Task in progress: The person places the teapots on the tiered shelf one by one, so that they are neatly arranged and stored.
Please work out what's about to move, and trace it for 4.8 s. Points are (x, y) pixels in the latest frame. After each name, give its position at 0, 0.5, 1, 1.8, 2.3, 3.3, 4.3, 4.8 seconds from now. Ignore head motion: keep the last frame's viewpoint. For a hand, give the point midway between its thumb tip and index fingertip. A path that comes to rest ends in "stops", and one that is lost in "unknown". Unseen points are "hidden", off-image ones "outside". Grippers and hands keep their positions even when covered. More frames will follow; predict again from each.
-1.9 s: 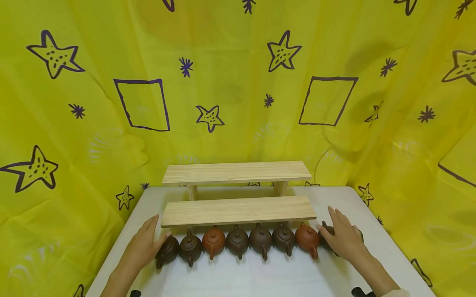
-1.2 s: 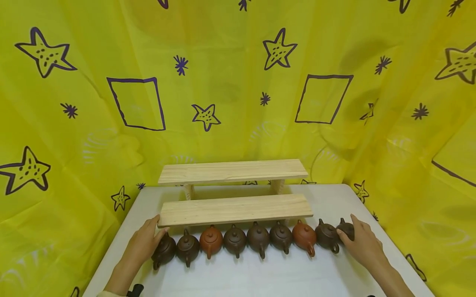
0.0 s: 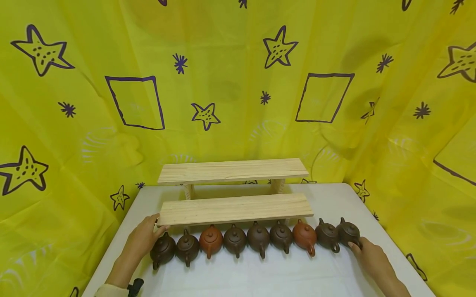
dark brown clay teapot: (348, 233) (348, 232) (348, 232) (341, 212) (332, 185) (303, 164) (293, 162) (294, 162)
right hand: (359, 248) (359, 246) (360, 245) (354, 225) (346, 200) (315, 174) (302, 170) (304, 176)

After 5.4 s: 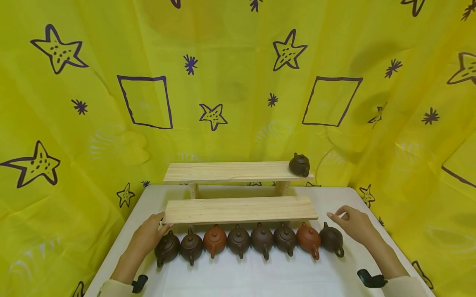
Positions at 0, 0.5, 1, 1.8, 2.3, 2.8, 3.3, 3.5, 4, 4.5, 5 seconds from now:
dark brown clay teapot: (331, 238) (331, 238) (330, 236) (330, 235) (332, 234) (334, 222) (337, 197) (334, 191) (321, 180) (296, 171) (280, 167)
right hand: (336, 216) (341, 255) (342, 249) (342, 249) (344, 247) (346, 236) (349, 214) (348, 208) (332, 196) (307, 185) (291, 179)

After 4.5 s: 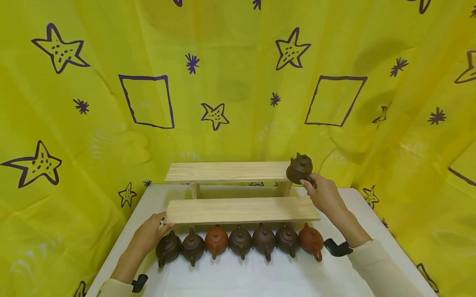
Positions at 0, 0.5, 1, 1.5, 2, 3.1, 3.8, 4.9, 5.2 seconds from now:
dark brown clay teapot: (299, 172) (282, 167) stops
right hand: (310, 185) (293, 179) (289, 176) (289, 173) (289, 175) (321, 248) (322, 255) (322, 260) (322, 260)

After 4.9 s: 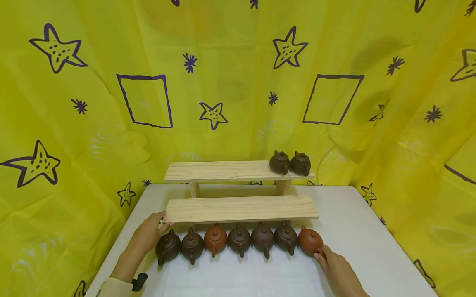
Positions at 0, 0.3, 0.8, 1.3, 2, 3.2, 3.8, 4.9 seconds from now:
reddish-orange clay teapot: (310, 241) (310, 241) (310, 241) (309, 232) (286, 185) (257, 166) stops
right hand: (321, 257) (321, 258) (322, 257) (323, 249) (298, 201) (267, 176) (266, 173) (294, 230)

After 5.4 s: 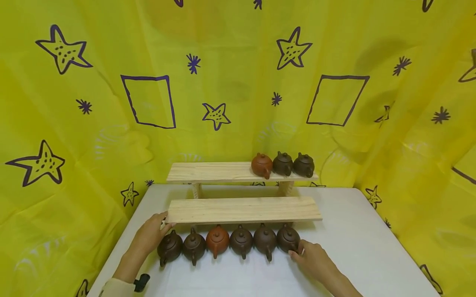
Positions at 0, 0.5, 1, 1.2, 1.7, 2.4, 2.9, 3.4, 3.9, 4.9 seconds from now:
dark brown clay teapot: (288, 239) (289, 239) (288, 239) (288, 239) (288, 240) (288, 236) (281, 221) (264, 196) (249, 184) (238, 168)
right hand: (297, 257) (299, 256) (300, 254) (300, 255) (299, 257) (300, 254) (292, 238) (275, 211) (259, 196) (245, 177)

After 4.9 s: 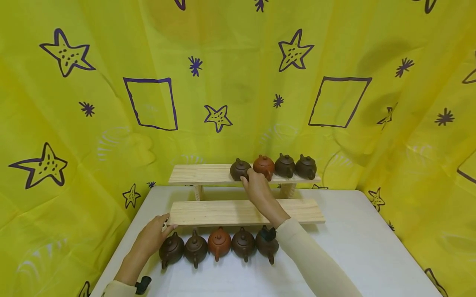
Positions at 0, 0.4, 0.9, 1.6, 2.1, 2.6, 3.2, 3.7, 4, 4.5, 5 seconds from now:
dark brown clay teapot: (266, 243) (266, 243) (266, 243) (266, 243) (266, 243) (267, 242) (267, 242) (267, 244) (268, 245) (267, 241) (256, 213)
right hand: (247, 179) (247, 176) (245, 175) (268, 206) (278, 248) (277, 260) (277, 260) (278, 262) (279, 264) (278, 259) (269, 232)

